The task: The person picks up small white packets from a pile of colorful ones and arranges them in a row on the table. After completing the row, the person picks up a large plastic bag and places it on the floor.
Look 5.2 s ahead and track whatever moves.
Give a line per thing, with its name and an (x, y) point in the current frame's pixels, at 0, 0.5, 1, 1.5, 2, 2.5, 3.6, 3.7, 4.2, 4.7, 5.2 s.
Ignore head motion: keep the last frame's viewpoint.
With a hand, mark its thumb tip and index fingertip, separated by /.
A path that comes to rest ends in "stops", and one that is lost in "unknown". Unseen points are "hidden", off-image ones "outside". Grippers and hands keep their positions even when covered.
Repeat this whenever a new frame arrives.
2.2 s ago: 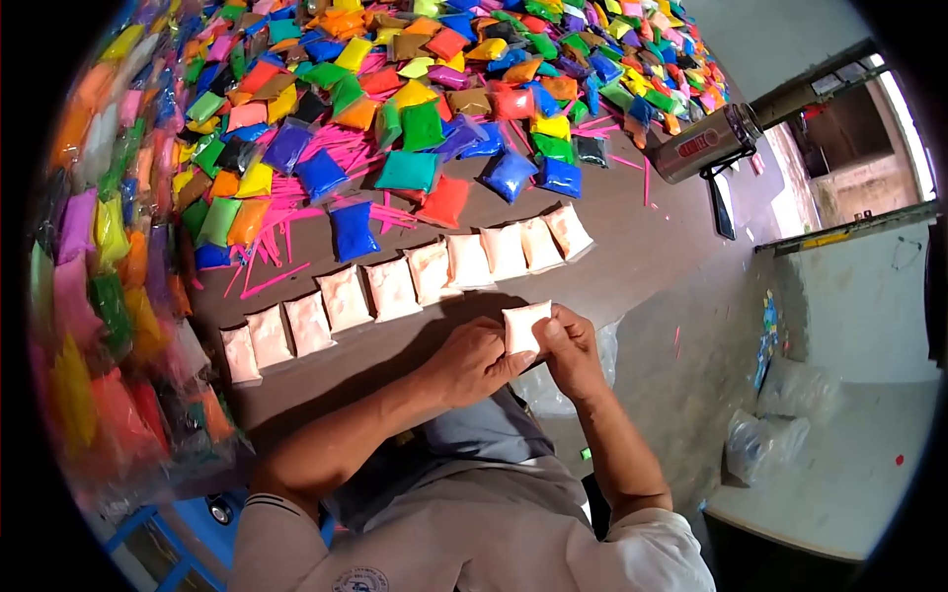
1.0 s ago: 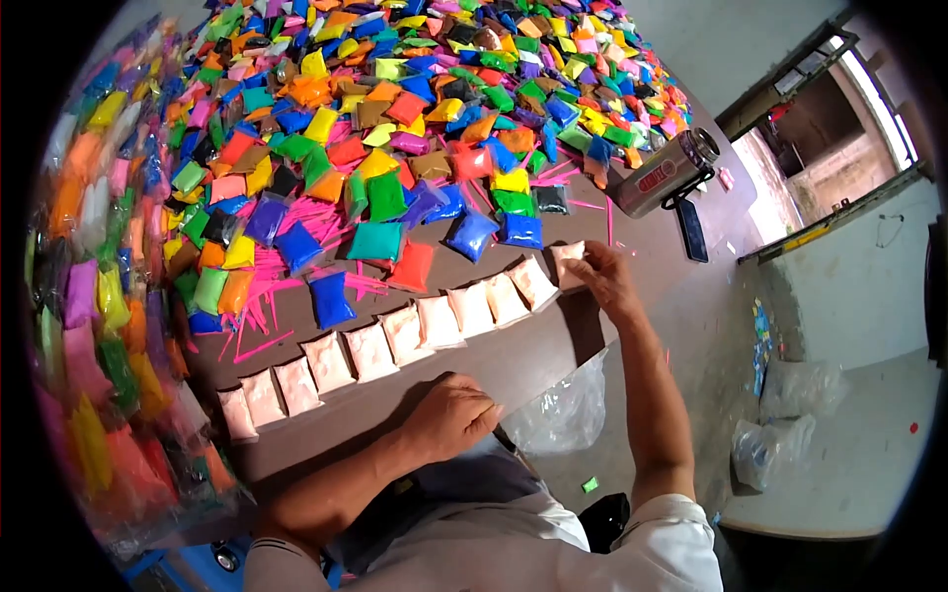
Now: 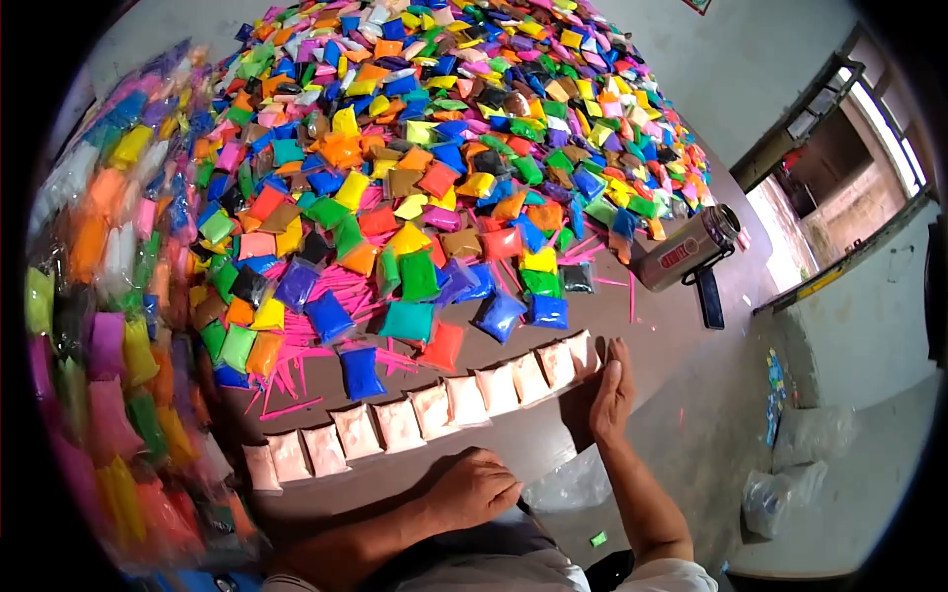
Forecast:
small pale pinkish-white packet: hidden hidden hidden (514, 104) (536, 162) (514, 459) (518, 452) stops
left hand: (520, 489)/(503, 493) (516, 490)/(506, 493) (517, 493)/(498, 496) (498, 454)/(481, 462) (513, 477)/(496, 486) (501, 463)/(514, 472) (520, 475)/(510, 484) stops
right hand: (611, 364)/(613, 343) (604, 359)/(610, 335) (549, 112)/(546, 111) (512, 108)/(516, 112) (543, 163)/(524, 170) (535, 459)/(521, 425) (524, 447)/(510, 445) (523, 448)/(509, 446) (516, 450)/(505, 443) (515, 443)/(504, 438) (524, 440)/(507, 435)

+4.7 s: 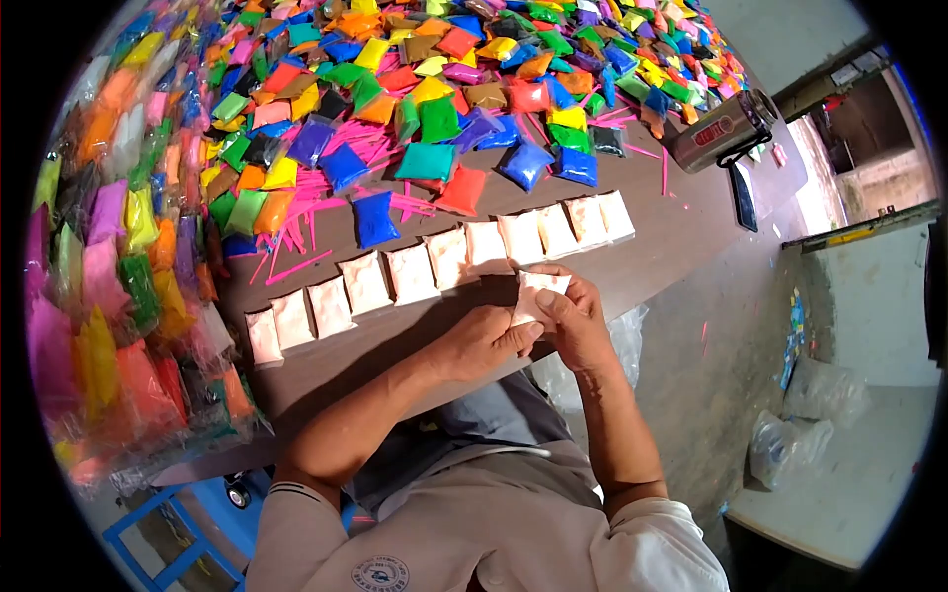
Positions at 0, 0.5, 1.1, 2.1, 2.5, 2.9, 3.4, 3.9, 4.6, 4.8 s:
small pale pinkish-white packet: (539, 297) (539, 297) (540, 294) (537, 294) (540, 297) (538, 294) (537, 298) (669, 245) (637, 210) (631, 208)
right hand: (537, 287)/(525, 282) (547, 283)/(528, 280) (535, 299)/(525, 295) (533, 297)/(520, 299) (541, 287)/(523, 291) (536, 293)/(522, 296) (540, 289)/(522, 302) (669, 240)/(660, 238) (637, 212)/(648, 192) (622, 220)/(640, 190)

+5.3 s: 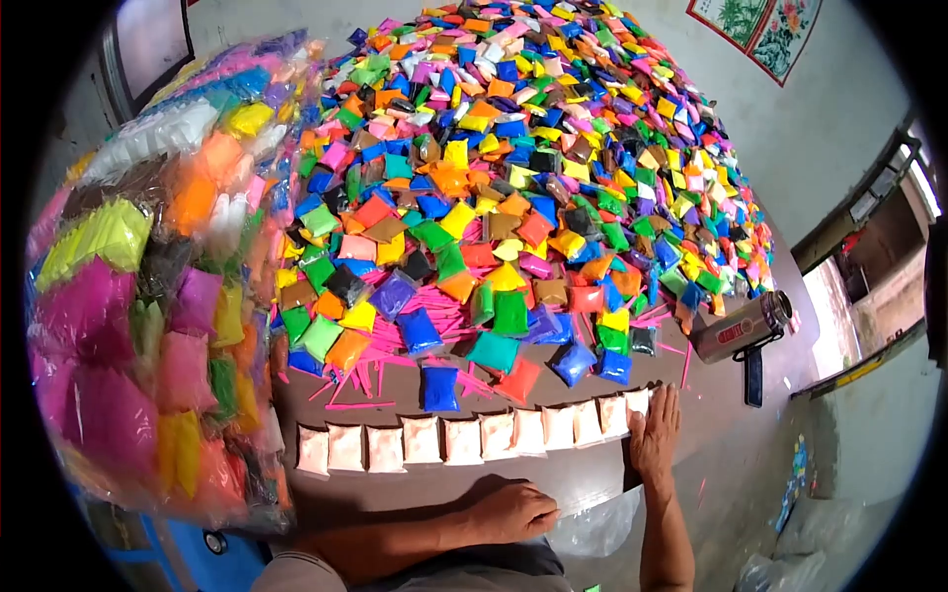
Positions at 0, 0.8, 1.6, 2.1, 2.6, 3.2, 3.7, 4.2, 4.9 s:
small pale pinkish-white packet: hidden hidden (563, 140) (605, 282) (559, 473) (564, 476) (627, 466) (676, 393) (670, 394)
left hand: (554, 516)/(539, 516) (554, 508)/(535, 511) (523, 443)/(512, 457) (543, 481)/(537, 503) (551, 489)/(557, 491) (555, 498)/(548, 494) (561, 514)/(541, 510) stops
right hand: (638, 414)/(664, 388) (596, 168)/(606, 150) (557, 137)/(564, 134) (609, 288)/(599, 286) (566, 484)/(574, 454) (567, 482)/(552, 477) (625, 469)/(625, 461) (681, 387)/(679, 381) (657, 406)/(665, 391)

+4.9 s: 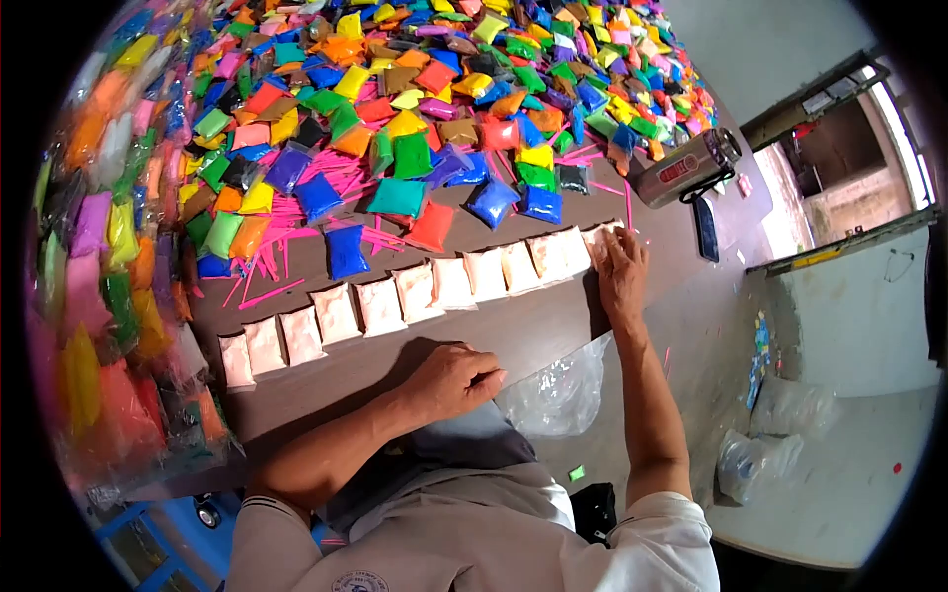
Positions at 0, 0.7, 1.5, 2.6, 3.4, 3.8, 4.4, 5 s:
large clear plastic bag: (554, 391) (554, 391) (554, 391) (554, 391) (554, 391) (554, 391) (554, 391) (582, 367)
left hand: (500, 376)/(483, 378) (497, 379)/(478, 382) (498, 381)/(479, 385) (502, 386)/(507, 373) (498, 393)/(484, 392) (505, 388)/(497, 387) (497, 363)/(490, 373) (492, 359)/(487, 369)
right hand: (599, 248)/(606, 230) (535, 257)/(546, 242) (425, 302)/(426, 285) (289, 355)/(270, 330) (271, 379)/(264, 366) (464, 465)/(474, 461) (546, 409)/(566, 399) (561, 380)/(559, 384)

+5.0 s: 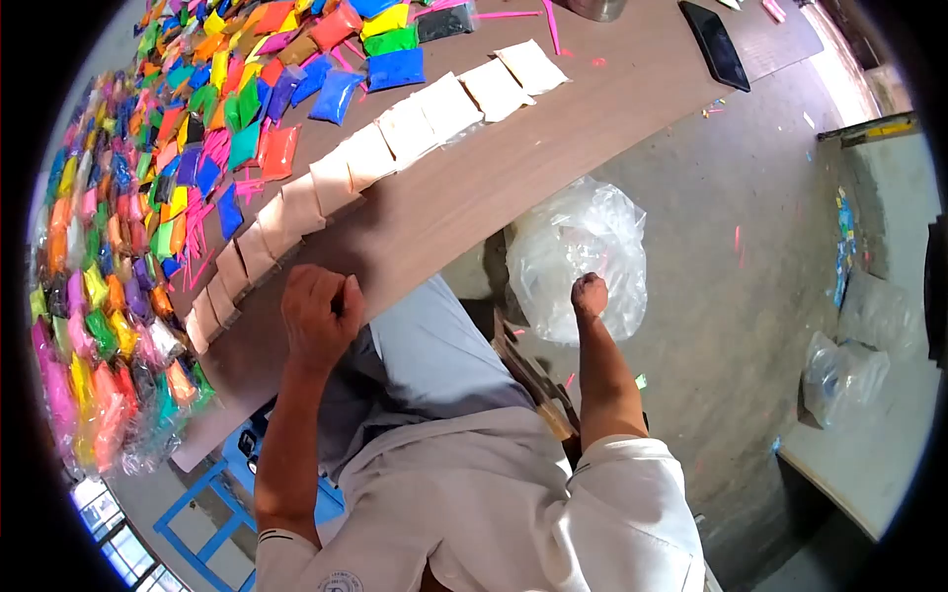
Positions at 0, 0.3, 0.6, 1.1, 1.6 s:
large clear plastic bag: (576, 260) (577, 265) (576, 279) (565, 313) (561, 327)
left hand: (350, 280)/(341, 293) (354, 284)/(347, 303) (448, 360)/(440, 375) (470, 366)/(470, 383) (576, 361)/(550, 348)
right hand: (582, 277)/(583, 282) (625, 267)/(615, 268) (646, 264)/(644, 269) (676, 259)/(675, 266) (639, 273)/(630, 281)

